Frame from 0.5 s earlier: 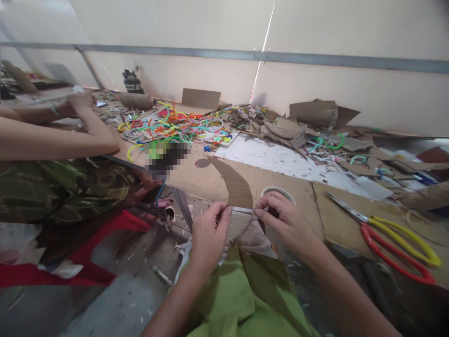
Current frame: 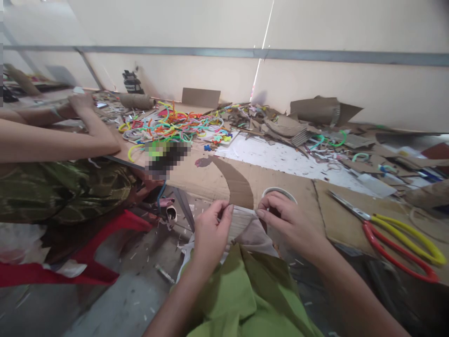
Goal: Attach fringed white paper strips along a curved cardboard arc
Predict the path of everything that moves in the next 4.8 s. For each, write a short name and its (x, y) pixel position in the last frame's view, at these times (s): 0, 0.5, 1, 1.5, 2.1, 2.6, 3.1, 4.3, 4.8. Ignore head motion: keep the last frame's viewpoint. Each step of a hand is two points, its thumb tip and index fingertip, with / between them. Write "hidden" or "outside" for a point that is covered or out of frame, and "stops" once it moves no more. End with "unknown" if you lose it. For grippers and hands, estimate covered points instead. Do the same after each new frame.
curved cardboard crescent with white strips: (242, 206) (243, 206) (243, 207) (242, 208) (241, 208) (241, 207) (244, 209) (240, 216) (242, 216)
left hand: (230, 206)/(233, 212) (231, 206)/(234, 213) (233, 205)/(234, 214) (241, 210)/(228, 218) (242, 208)/(234, 211) (237, 207)/(236, 213) (245, 211)/(243, 210) stops
right hand: (258, 207)/(263, 219) (257, 208)/(264, 220) (257, 209)/(264, 221) (256, 212)/(263, 222) (256, 210)/(256, 215) (254, 206)/(252, 204) (253, 208)/(257, 218) unknown

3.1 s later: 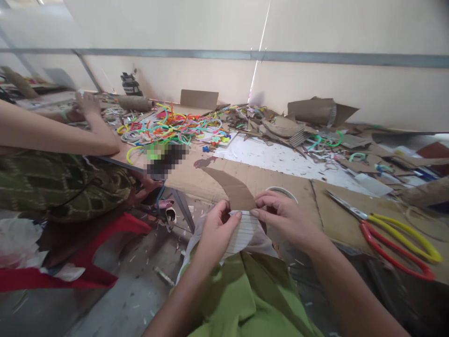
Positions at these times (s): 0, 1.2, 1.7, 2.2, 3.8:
curved cardboard crescent with white strips: (243, 210) (238, 216) (241, 217) (240, 217) (242, 222)
scissors with red and yellow handles: (374, 227) hidden hidden (305, 282) hidden
left hand: (243, 212)/(242, 211) (243, 213)/(240, 208) (244, 214)/(242, 209) (244, 214)/(242, 211) (250, 220)/(248, 214)

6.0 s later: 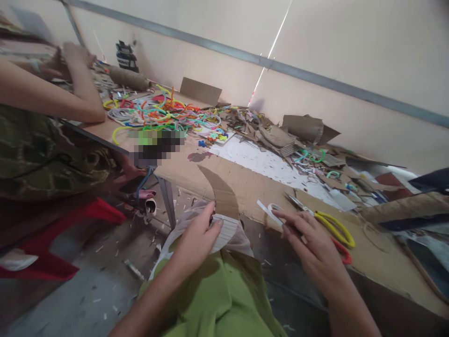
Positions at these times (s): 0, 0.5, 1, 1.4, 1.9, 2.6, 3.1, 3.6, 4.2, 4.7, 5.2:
curved cardboard crescent with white strips: (227, 216) (252, 260) (265, 265) (307, 163) (303, 113) (290, 115) (290, 117) (289, 117) (287, 114) stops
thin white tape roll: (281, 217) (298, 314) (284, 297) (390, 209) (327, 127) (301, 127) stops
left hand: (222, 221)/(225, 207) (245, 261)/(249, 255) (256, 265)/(261, 263) (300, 167)/(302, 160) (296, 121)/(302, 116) (290, 118)/(293, 117) (293, 118)/(291, 118) (289, 116)/(288, 122) (288, 111)/(286, 116) (288, 107)/(285, 113) (288, 108)/(283, 114)
right hand: (286, 226)/(274, 215) (300, 292)/(296, 293) (279, 276)/(279, 283) (386, 190)/(384, 198) (323, 112)/(319, 123) (297, 116)/(296, 124) (296, 117)/(295, 124) (295, 119)/(292, 124) (295, 121)/(293, 118) (297, 117)/(291, 128) (296, 119)/(292, 128)

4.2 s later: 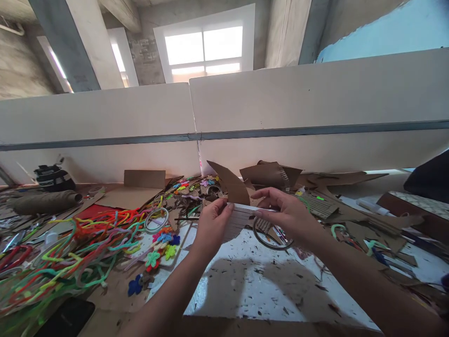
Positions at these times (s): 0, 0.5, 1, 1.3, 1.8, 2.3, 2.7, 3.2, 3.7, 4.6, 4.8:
curved cardboard crescent with white strips: (240, 204) (239, 202) (238, 203) (238, 203) (238, 204) (238, 204) (238, 205) (236, 207) (238, 209) (248, 216) (253, 218)
thin white tape roll: (273, 232) (274, 230) (271, 227) (271, 228) (271, 229) (272, 228) (273, 229) (270, 235) (262, 221) (262, 250) (267, 252)
left hand: (237, 204)/(241, 205) (236, 200)/(237, 201) (235, 201)/(236, 204) (235, 202)/(235, 206) (236, 202)/(236, 204) (235, 202)/(235, 204) (237, 202)/(235, 205) (237, 206)/(235, 202) (239, 208)/(237, 203) (248, 212)/(251, 211) (249, 210)/(254, 215)
right hand: (254, 213)/(251, 202) (254, 205)/(256, 215) (254, 207)/(258, 216) (253, 208)/(256, 217) (254, 209)/(256, 217) (253, 209)/(258, 218) (253, 210)/(259, 219) (251, 213)/(250, 216) (255, 212)/(251, 212) (251, 220)/(245, 220) (247, 223)/(239, 216)

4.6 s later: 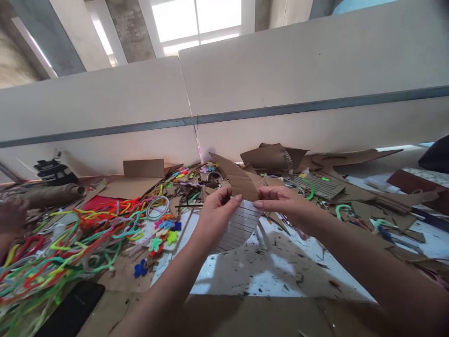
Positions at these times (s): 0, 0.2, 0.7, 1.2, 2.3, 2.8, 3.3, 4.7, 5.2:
curved cardboard crescent with white strips: (246, 200) (251, 203) (248, 201) (238, 197) (232, 217) (227, 211) (222, 217) (220, 212) (223, 212)
thin white tape roll: (262, 234) (266, 235) (267, 233) (255, 222) (257, 254) hidden hidden hidden hidden
scissors with red and yellow handles: hidden hidden hidden outside outside outside (314, 306) (255, 248) (253, 246)
left hand: (246, 196)/(250, 195) (248, 194)/(253, 199) (252, 196)/(251, 195) (246, 199)/(243, 192) (228, 215)/(230, 221) (219, 206)/(225, 205) (214, 210)/(217, 207) (212, 206)/(215, 204) (213, 206)/(219, 208)
right hand: (250, 205)/(244, 205) (245, 207)/(238, 201) (251, 204)/(248, 206) (252, 197)/(253, 200) outside unknown

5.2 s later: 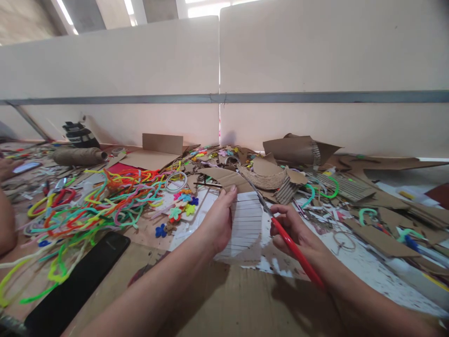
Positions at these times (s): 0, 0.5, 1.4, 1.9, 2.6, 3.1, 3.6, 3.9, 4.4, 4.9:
curved cardboard crescent with white strips: (246, 193) (247, 193) (242, 190) (233, 186) (240, 193) (245, 200) (245, 201) (242, 205) (252, 212) (256, 209)
thin white tape roll: hidden hidden hidden (248, 204) (259, 220) (263, 230) (262, 233) (296, 229) (282, 236) (283, 235)
scissors with red and yellow handles: (279, 227) (280, 226) (290, 219) (308, 217) (311, 257) stops
left hand: (238, 185)/(240, 189) (238, 186)/(237, 184) (234, 185)/(236, 187) (227, 181)/(231, 181) (236, 184)/(240, 184) (237, 189)/(237, 193) (236, 191)/(235, 187) (244, 195)/(247, 191) (254, 219)/(255, 209) (260, 219)/(258, 213)
right hand: (266, 233)/(268, 212) (268, 231)/(270, 213) (286, 219)/(276, 207) (290, 219)/(286, 208) (274, 196)/(262, 195) (265, 202)/(262, 209) (270, 203)/(272, 206) (274, 203)/(275, 208) (261, 208)/(267, 215) (260, 211)/(263, 219)

